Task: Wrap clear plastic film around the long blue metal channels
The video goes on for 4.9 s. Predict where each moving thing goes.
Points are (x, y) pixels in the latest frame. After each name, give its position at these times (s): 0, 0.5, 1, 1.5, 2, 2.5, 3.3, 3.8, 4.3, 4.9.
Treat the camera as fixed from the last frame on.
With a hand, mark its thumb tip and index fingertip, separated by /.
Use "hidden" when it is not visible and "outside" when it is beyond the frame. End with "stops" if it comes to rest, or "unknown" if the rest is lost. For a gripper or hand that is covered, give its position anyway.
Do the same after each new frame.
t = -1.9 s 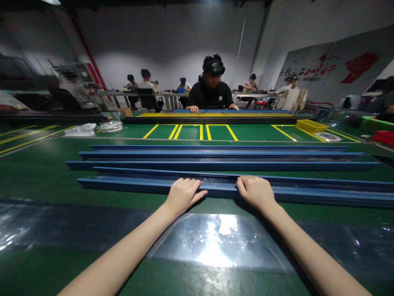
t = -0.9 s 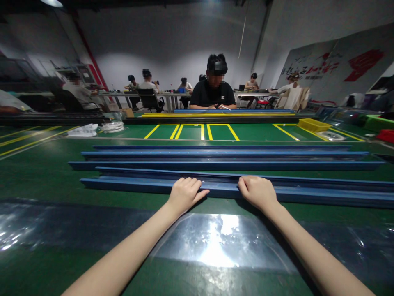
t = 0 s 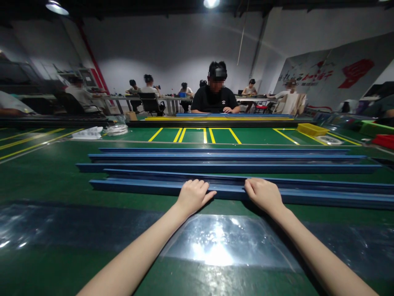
long blue metal channel: (238, 188) (238, 188) (240, 188) (235, 188) (227, 187) (219, 188) (220, 193) (220, 191) (225, 192) (226, 192)
left hand: (215, 192)/(204, 192) (214, 193)/(204, 191) (192, 191)/(189, 190) (175, 189)/(169, 188) (175, 190)/(168, 189) unknown
right hand: (246, 181)/(249, 191) (245, 181)/(247, 190) (245, 181)/(247, 191) (246, 182)/(248, 191) (225, 180)/(230, 191) (203, 179)/(210, 188) (212, 186)/(220, 194) (212, 187)/(217, 194) stops

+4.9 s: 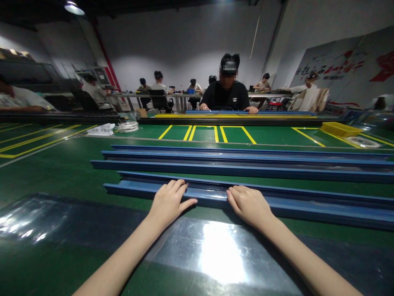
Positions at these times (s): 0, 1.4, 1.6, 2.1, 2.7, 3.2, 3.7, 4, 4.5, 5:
long blue metal channel: (244, 199) (244, 199) (245, 199) (245, 199) (249, 199) (252, 200) (252, 206) (253, 211) (250, 210) (244, 210)
left hand: (195, 199)/(189, 187) (195, 199)/(189, 188) (196, 200)/(190, 189) (195, 200)/(186, 194) (195, 199)/(186, 195) (195, 200)/(187, 195) (199, 206)/(196, 202) (204, 211)/(203, 205) (193, 208)/(184, 203) (183, 201)/(178, 200)
right hand: (228, 192)/(232, 200) (221, 199)/(221, 194) (220, 200)/(218, 190) (220, 203)/(219, 192) (209, 201)/(211, 195) (210, 197)/(212, 196) (224, 202)/(225, 201) (237, 207)/(241, 211) (225, 212)/(228, 211) (202, 210)/(206, 206)

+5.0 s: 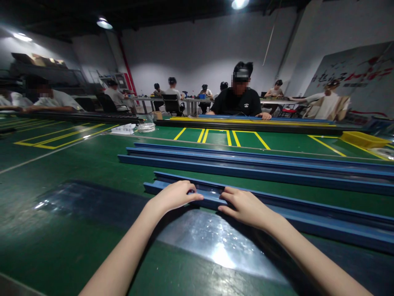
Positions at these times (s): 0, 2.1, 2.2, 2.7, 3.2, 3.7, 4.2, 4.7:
long blue metal channel: (262, 210) (248, 206) (249, 207) (250, 209) (258, 212) (293, 214) (305, 215) (307, 214)
left hand: (202, 196)/(196, 196) (176, 180)/(171, 189) (173, 180)/(170, 189) (166, 177)/(165, 186) (203, 183)/(201, 175) (217, 190)/(214, 183) (323, 216)/(296, 197) (299, 205)/(273, 198)
right hand: (220, 207)/(223, 204) (204, 201)/(208, 204) (204, 202)/(209, 205) (204, 201)/(209, 204) (216, 207)/(213, 202) (321, 215)/(311, 204) (322, 211)/(312, 202) (341, 219)/(330, 201)

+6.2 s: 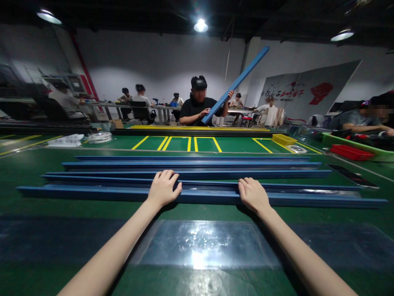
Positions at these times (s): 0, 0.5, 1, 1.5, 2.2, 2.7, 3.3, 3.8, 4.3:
long blue metal channel: (206, 192) (203, 185) (206, 182) (208, 180) (202, 180) stops
long blue metal channel: (197, 160) (197, 160) (197, 160) (197, 160) (197, 160) (206, 154) (205, 152) (206, 150) (205, 140)
left hand: (181, 183)/(180, 178) (179, 177)/(178, 172) (179, 175)/(176, 174) (172, 172)/(172, 170) (181, 161)/(179, 165) (200, 160)/(197, 154) (201, 164)/(198, 153) (197, 162)/(197, 149) (195, 156)/(196, 137)
right hand: (239, 183)/(240, 189) (232, 178)/(230, 172) (231, 175)/(231, 171) (225, 172)/(228, 172) (227, 164)/(227, 163) (216, 160)/(217, 155) (213, 163)/(216, 158) (212, 158)/(215, 149) (216, 155)/(221, 140)

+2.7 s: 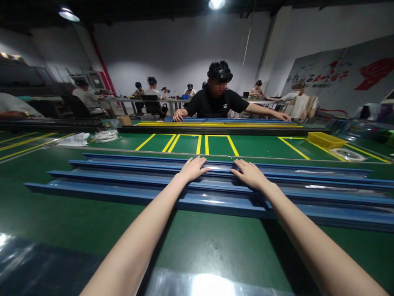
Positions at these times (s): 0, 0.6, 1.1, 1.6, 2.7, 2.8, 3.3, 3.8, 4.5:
long blue metal channel: (219, 166) (218, 161) (219, 159) (216, 167) outside outside outside outside outside
left hand: (210, 169)/(207, 159) (212, 174)/(209, 158) (207, 171)/(207, 154) (203, 172)/(205, 143) (193, 256)/(193, 213) (193, 255)/(193, 212) (191, 251)/(192, 209) (187, 250)/(189, 209) (196, 235)/(198, 215)
right hand: (232, 170)/(233, 162) (227, 173)/(231, 165) (227, 168)/(230, 155) (234, 172)/(242, 149) (226, 260)/(236, 221) (226, 260)/(236, 221) (225, 255)/(232, 217) (299, 250)/(289, 225) (283, 232)/(283, 236)

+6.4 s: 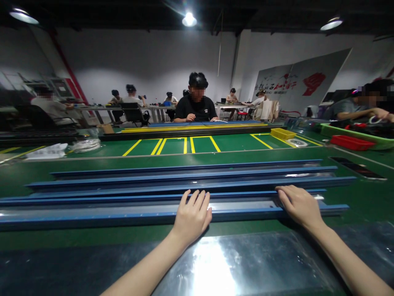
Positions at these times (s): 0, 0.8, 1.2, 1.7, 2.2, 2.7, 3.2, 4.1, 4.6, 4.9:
long blue metal channel: (169, 210) (154, 212) (144, 212) (131, 212) (137, 211) stops
clear plastic film sheet: (194, 267) (194, 267) (194, 267) (194, 267) (194, 267) (194, 267) (194, 267) (214, 270) (212, 274) (212, 274)
left hand: (209, 208)/(213, 195) (213, 213)/(212, 196) (214, 212)/(213, 196) (214, 212)/(212, 196) (214, 212)/(212, 197) (213, 211)/(211, 195) (216, 218)/(219, 204) (217, 249)/(206, 241) (209, 259)/(205, 239) (210, 253)/(203, 238)
right hand: (278, 192)/(274, 191) (253, 198)/(250, 194) (278, 191)/(276, 195) (248, 191)/(249, 199) (250, 197)/(247, 193) (263, 198)/(258, 195) (262, 256)/(256, 235) (258, 241)/(258, 234) (259, 237)/(261, 238) (256, 230)/(258, 233)

